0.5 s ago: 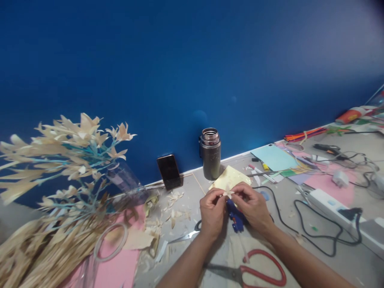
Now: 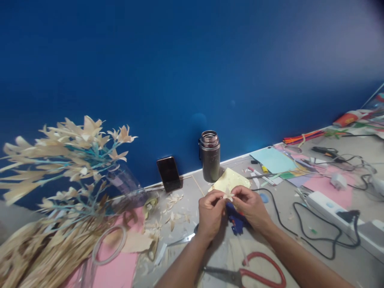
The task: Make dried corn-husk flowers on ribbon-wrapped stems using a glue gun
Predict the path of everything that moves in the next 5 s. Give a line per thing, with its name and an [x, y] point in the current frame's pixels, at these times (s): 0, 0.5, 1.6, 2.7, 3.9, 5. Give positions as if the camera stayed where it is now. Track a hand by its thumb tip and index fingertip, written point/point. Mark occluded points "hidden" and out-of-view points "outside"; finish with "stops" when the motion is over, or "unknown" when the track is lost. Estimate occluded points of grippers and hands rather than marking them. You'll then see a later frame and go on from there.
small corn-husk flower: [227, 197] [228, 197] [226, 198] [231, 197] [229, 200] [165, 183]
left hand: [228, 197]/[229, 201] [231, 198]/[230, 202] [232, 198]/[226, 202] [230, 200]/[235, 202] [234, 200]/[230, 210] [182, 184]/[177, 187]
right hand: [229, 196]/[232, 198] [229, 197]/[231, 198] [230, 198]/[232, 204] [229, 202]/[233, 205] [231, 202]/[233, 206] [227, 208]/[227, 212]

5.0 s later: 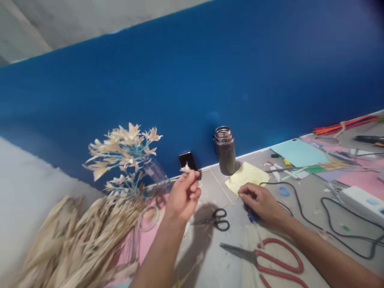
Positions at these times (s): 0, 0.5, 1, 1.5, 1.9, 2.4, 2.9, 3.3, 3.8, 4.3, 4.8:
small corn-husk flower: [186, 169] [188, 138] [173, 223] [177, 222] [176, 222] [177, 219] [202, 204] [210, 201] [212, 204] [215, 205] [215, 207]
small corn-husk petal: hidden hidden hidden [195, 208] [195, 206] [192, 201] [214, 208] [217, 208] [221, 202] [222, 205] [221, 209]
left hand: [199, 170]/[196, 173] [192, 136]/[198, 138] [178, 225]/[176, 232] [182, 225]/[182, 232] [181, 225]/[181, 232] [180, 220]/[180, 227] [209, 205]/[205, 212] [217, 204]/[211, 211] [218, 205]/[214, 214] [221, 208]/[214, 213] [224, 209]/[214, 213]
right hand: [241, 195]/[242, 198] outside [224, 209]/[226, 216] [195, 200]/[193, 201] [198, 199]/[196, 200] [196, 201]/[195, 202] [215, 218]/[215, 207] [220, 216]/[220, 207] [220, 205]/[223, 200] [221, 205]/[223, 200] [220, 209]/[224, 207]

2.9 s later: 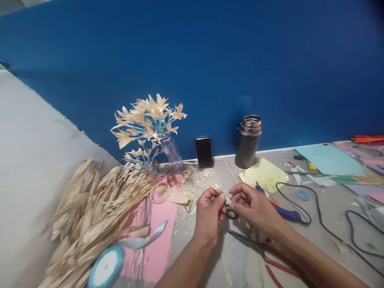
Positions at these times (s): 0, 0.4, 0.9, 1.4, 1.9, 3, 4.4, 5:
small corn-husk flower: [218, 190] [227, 189] [228, 192] [231, 193] [232, 196] [241, 173] [244, 172] [244, 172]
blue hot glue gun: [280, 210] [280, 210] [280, 210] [280, 210] [280, 210] [275, 202] [278, 183] [279, 182]
small corn-husk petal: [230, 196] [234, 197] [238, 193] [238, 195] [238, 198] hidden hidden hidden
left hand: [228, 192]/[220, 198] [235, 194]/[226, 198] [235, 195]/[227, 202] [239, 198]/[228, 201] [243, 200]/[229, 201] [245, 174]/[237, 176] [249, 174]/[241, 178] [249, 174]/[240, 177]
right hand: [231, 206]/[230, 196] [237, 205]/[236, 197] [236, 194]/[238, 191] [239, 195]/[239, 191] [238, 198]/[240, 197] [288, 211]/[279, 203] [278, 192]/[269, 195] [280, 193]/[271, 196]

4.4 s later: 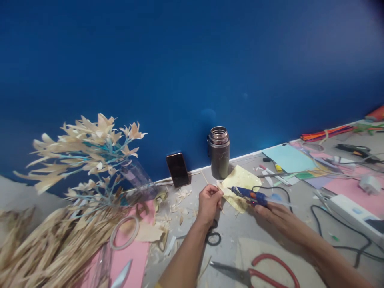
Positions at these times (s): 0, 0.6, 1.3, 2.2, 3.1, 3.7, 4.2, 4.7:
small corn-husk flower: [220, 188] [220, 188] [220, 188] [220, 188] [220, 186] [237, 195] [235, 197] [241, 202]
blue hot glue gun: [252, 196] [253, 195] [255, 193] [253, 193] [252, 211] [256, 224] stops
left hand: [225, 190]/[218, 194] [225, 190]/[218, 194] [224, 190]/[217, 194] [224, 189]/[216, 193] [228, 191]/[219, 193] [242, 198]/[232, 200] [241, 201]/[237, 201] [249, 202]/[241, 207]
right hand: [254, 206]/[247, 208] [256, 205]/[249, 208] [255, 203]/[248, 206] [256, 205]/[251, 213] [260, 219]/[254, 215] [246, 199]/[240, 196] [262, 190]/[260, 193] [261, 197]/[260, 201]

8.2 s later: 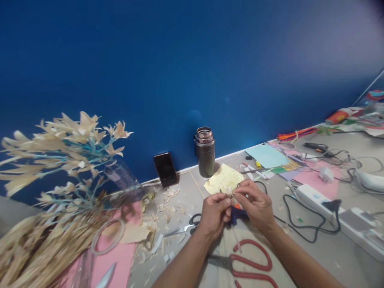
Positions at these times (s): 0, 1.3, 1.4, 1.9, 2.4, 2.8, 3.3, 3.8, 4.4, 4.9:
left hand: [233, 199]/[229, 202] [233, 198]/[230, 203] [232, 198]/[230, 203] [225, 198]/[227, 204] [226, 199]/[228, 202] [225, 198]/[231, 205] [224, 198]/[228, 207] [227, 198]/[229, 203] [231, 196]/[228, 207] [231, 195]/[228, 198]
right hand: [236, 193]/[234, 194] [235, 195]/[231, 197] [235, 195]/[231, 197] [235, 197]/[232, 198] [236, 197]/[232, 200] [236, 197]/[232, 199] [237, 195]/[236, 197] [231, 198]/[230, 201] [231, 197]/[236, 205] [228, 195]/[230, 204]

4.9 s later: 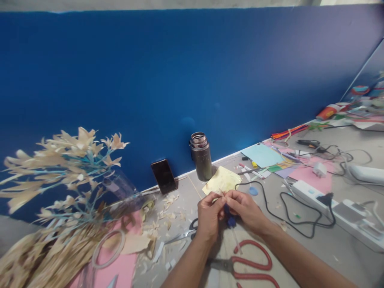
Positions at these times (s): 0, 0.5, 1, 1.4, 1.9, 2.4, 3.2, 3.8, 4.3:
small corn-husk flower: [223, 196] [226, 199] [226, 202] [228, 197] [219, 205] [167, 172] outside [157, 258] [108, 258]
left hand: [226, 197]/[225, 200] [226, 200]/[228, 204] [226, 201]/[229, 205] [233, 201]/[229, 196] [231, 216]/[224, 213] [183, 175]/[179, 178] outside [163, 266]/[160, 267] [120, 260]/[117, 265]
right hand: [224, 197]/[227, 205] [226, 200]/[229, 205] [229, 202]/[231, 207] [229, 195]/[228, 204] [223, 216]/[225, 220] outside/[185, 274] outside [196, 245]/[202, 251] [197, 244]/[202, 251]

